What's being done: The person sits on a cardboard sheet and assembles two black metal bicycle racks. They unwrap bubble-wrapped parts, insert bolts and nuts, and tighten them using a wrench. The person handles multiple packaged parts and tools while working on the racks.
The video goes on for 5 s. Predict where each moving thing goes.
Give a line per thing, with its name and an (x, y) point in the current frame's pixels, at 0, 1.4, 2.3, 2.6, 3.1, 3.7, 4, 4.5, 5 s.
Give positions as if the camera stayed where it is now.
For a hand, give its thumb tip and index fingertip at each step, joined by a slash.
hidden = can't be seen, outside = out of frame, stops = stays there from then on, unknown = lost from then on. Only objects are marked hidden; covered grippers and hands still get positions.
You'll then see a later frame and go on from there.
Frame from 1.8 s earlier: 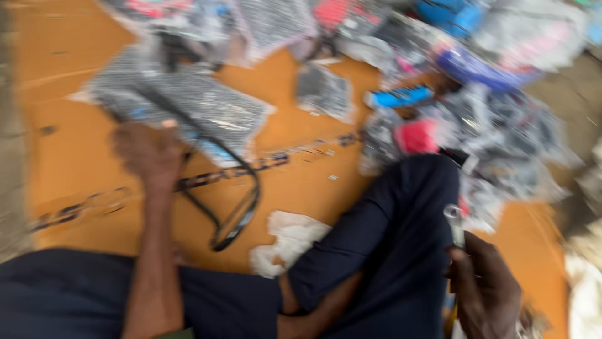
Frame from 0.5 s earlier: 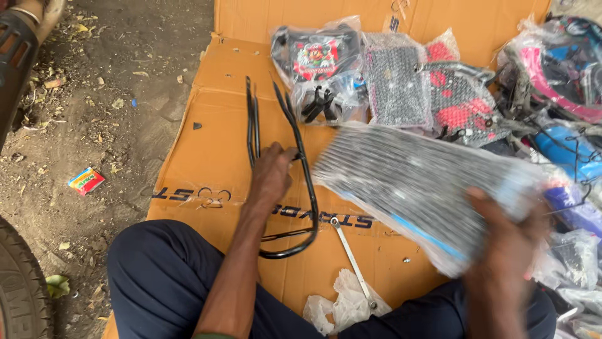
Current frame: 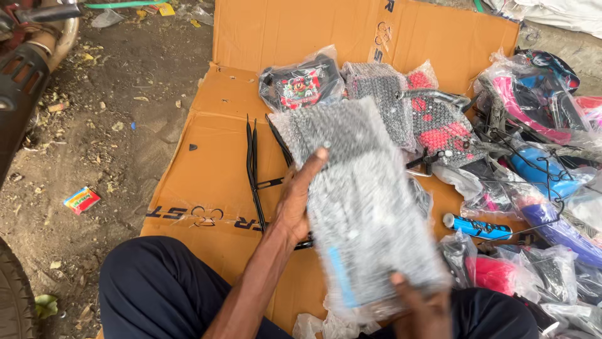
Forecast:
bubble-wrapped black and blue seat pad: (362, 202) (347, 240) (348, 248) stops
left hand: (318, 159)/(331, 155) (347, 208)/(315, 194) (337, 207)/(330, 199) (337, 205)/(334, 202) (336, 205)/(333, 199) (337, 206)/(330, 202) (336, 202)/(336, 203) (332, 205)/(328, 206) (334, 192)/(320, 194)
right hand: (416, 261)/(441, 249) (370, 200)/(372, 198) (362, 196)/(360, 190) (362, 198)/(374, 197) (364, 198)/(358, 191) (366, 199)/(362, 190) (382, 178)/(380, 174) (344, 204)/(338, 191) (348, 216)/(338, 216)

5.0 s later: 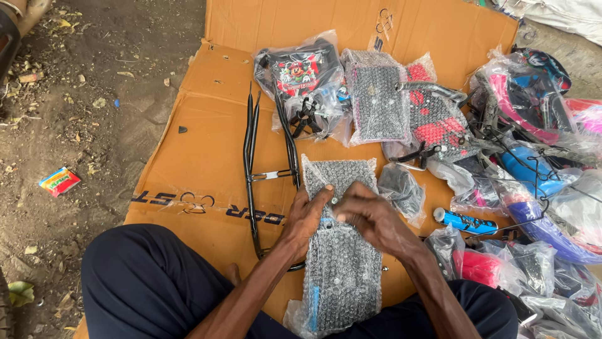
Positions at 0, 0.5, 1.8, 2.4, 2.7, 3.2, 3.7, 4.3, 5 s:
black metal bicycle rack: (271, 180) (271, 180) (271, 180) (271, 180) (271, 180) (271, 180) (268, 195) (341, 142) (362, 142)
bubble-wrapped black and blue seat pad: (342, 245) (344, 243) (345, 245) (344, 244) (345, 244) (303, 136) (221, 68) (326, 109) (362, 114)
left hand: (331, 189)/(315, 189) (332, 204)/(329, 201) (331, 194)/(343, 198) (340, 207)/(328, 204) (341, 206)/(325, 200) (233, 76)/(258, 66) (199, 64)/(168, 47) (291, 72)/(280, 89) (329, 63)/(340, 74)
right hand: (344, 215)/(333, 214) (344, 205)/(352, 203) (396, 186)/(394, 184) (371, 195)/(372, 193) (378, 195)/(376, 191) (387, 238)/(389, 213) (301, 259)/(304, 246) (398, 84)/(399, 59) (438, 91)/(431, 96)

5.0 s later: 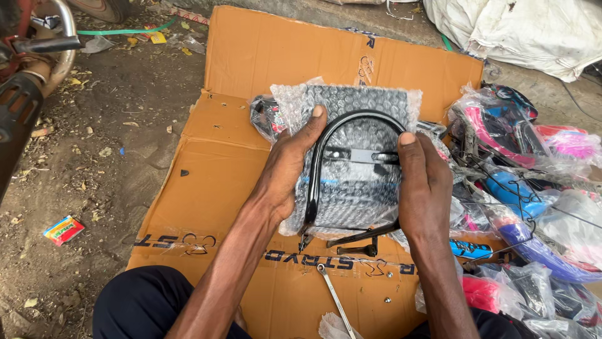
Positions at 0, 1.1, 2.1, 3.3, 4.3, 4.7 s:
black metal bicycle rack: (353, 179) (303, 245) (322, 240) (316, 247) stops
bubble-wrapped black and blue seat pad: (350, 155) (326, 190) (340, 194) (344, 198) stops
small silver bolt: hidden hidden (391, 232) (367, 210) hidden hidden
left hand: (319, 117)/(329, 122) (343, 216)/(321, 154) (353, 220)/(335, 168) (358, 224)/(340, 158) (360, 226)/(344, 177) (359, 228)/(343, 184)
right hand: (411, 136)/(408, 137) (379, 193)/(363, 181) (389, 240)/(391, 226) (368, 210)/(371, 202) (369, 217)/(371, 211) (371, 217)/(377, 212)

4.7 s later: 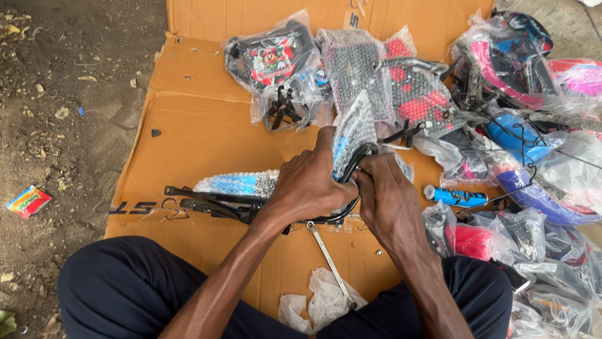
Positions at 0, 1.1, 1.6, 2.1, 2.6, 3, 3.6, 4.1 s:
black metal bicycle rack: (301, 209) (289, 199) (279, 162) (292, 174) (293, 184) (294, 183) (297, 186) (300, 184)
bubble-wrapped black and blue seat pad: (327, 158) (306, 138) (276, 97) (294, 106) (298, 115) (298, 113) (304, 117) (304, 112)
small silver bolt: hidden (334, 145) (290, 102) (312, 113) (319, 122) (320, 119) (326, 126) (324, 123)
small silver bolt: hidden hidden hidden (339, 123) (341, 126) (344, 128) (348, 135) (347, 133)
left hand: (345, 188)/(327, 138) (330, 164)/(299, 97) (279, 134)/(263, 58) (305, 137)/(277, 68) (312, 144)/(289, 82) (315, 146)/(294, 84) (318, 149)/(296, 87) (317, 149)/(293, 78)
right hand: (358, 175)/(365, 169) (378, 180)/(368, 191) (347, 196)/(343, 190) (347, 129)/(348, 114) (346, 131)/(353, 129) (346, 129)/(362, 133) (349, 138)/(363, 134) (362, 142)/(368, 139)

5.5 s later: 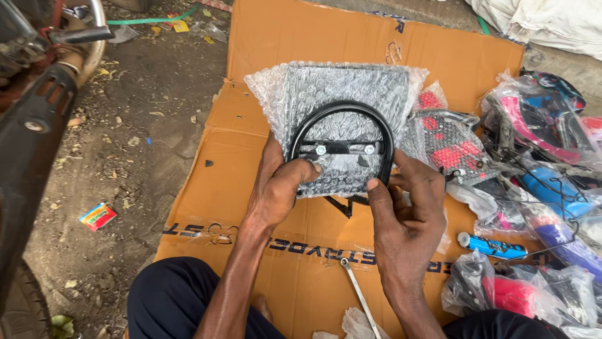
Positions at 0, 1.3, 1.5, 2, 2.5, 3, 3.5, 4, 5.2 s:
black metal bicycle rack: (340, 155) (321, 207) (325, 209) (330, 211) (325, 213) (324, 203) (323, 204) (323, 201) (327, 207)
bubble-wrapped black and blue seat pad: (339, 122) (344, 170) (352, 172) (353, 168) (352, 169) (347, 166) (348, 165) (348, 164) (350, 172)
silver ring wrench: (372, 301) (372, 301) (372, 301) (406, 234) (442, 148) (385, 195) (437, 144) (371, 229) (441, 156)
small silver bolt: (321, 149) (369, 182) (376, 187) (371, 185) hidden hidden hidden hidden hidden
small silver bolt: (370, 149) (380, 192) (382, 197) (380, 196) hidden hidden hidden hidden hidden
left hand: (312, 171)/(312, 132) (352, 206)/(339, 156) (356, 203)/(344, 158) (363, 200)/(347, 157) (371, 202)/(347, 158) (380, 200)/(343, 157) (372, 191)/(345, 161) (378, 194)/(341, 163) (373, 194)/(350, 163)
right hand: (373, 183)/(400, 156) (382, 187)/(386, 181) (382, 247)/(381, 245) (406, 244)/(399, 232) (392, 183)/(398, 166) (383, 211)/(372, 217) (390, 180)/(399, 165) (376, 199)/(362, 211) (396, 189)/(402, 172)

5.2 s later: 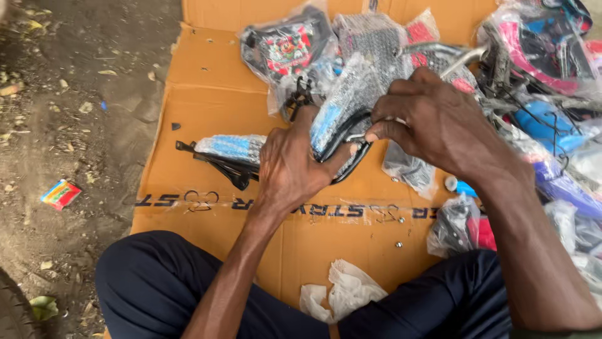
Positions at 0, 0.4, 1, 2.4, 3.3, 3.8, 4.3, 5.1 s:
black metal bicycle rack: (296, 165) (293, 163) (291, 161) (291, 161) (288, 159) (288, 159) (290, 164) (290, 146)
bubble-wrapped black and blue seat pad: (320, 122) (318, 116) (313, 117) (315, 115) (309, 115) (311, 112) (320, 127) (297, 97)
silver ring wrench: (419, 92) (367, 168) (411, 71) (387, 118) (363, 175) (321, 186) (323, 194) (373, 68)
left hand: (347, 147)/(320, 111) (352, 142)/(309, 103) (352, 146)/(320, 100) (351, 146)/(316, 100) (350, 143)/(312, 97) (337, 148)/(307, 86) (320, 184)/(321, 98) (303, 143)/(285, 79)
right hand: (374, 138)/(380, 117) (356, 142)/(356, 148) (364, 129)/(369, 112) (369, 136)/(375, 125) (351, 152)/(343, 163) (343, 145)/(335, 155) (349, 146)/(337, 159) (385, 52)/(421, 25)

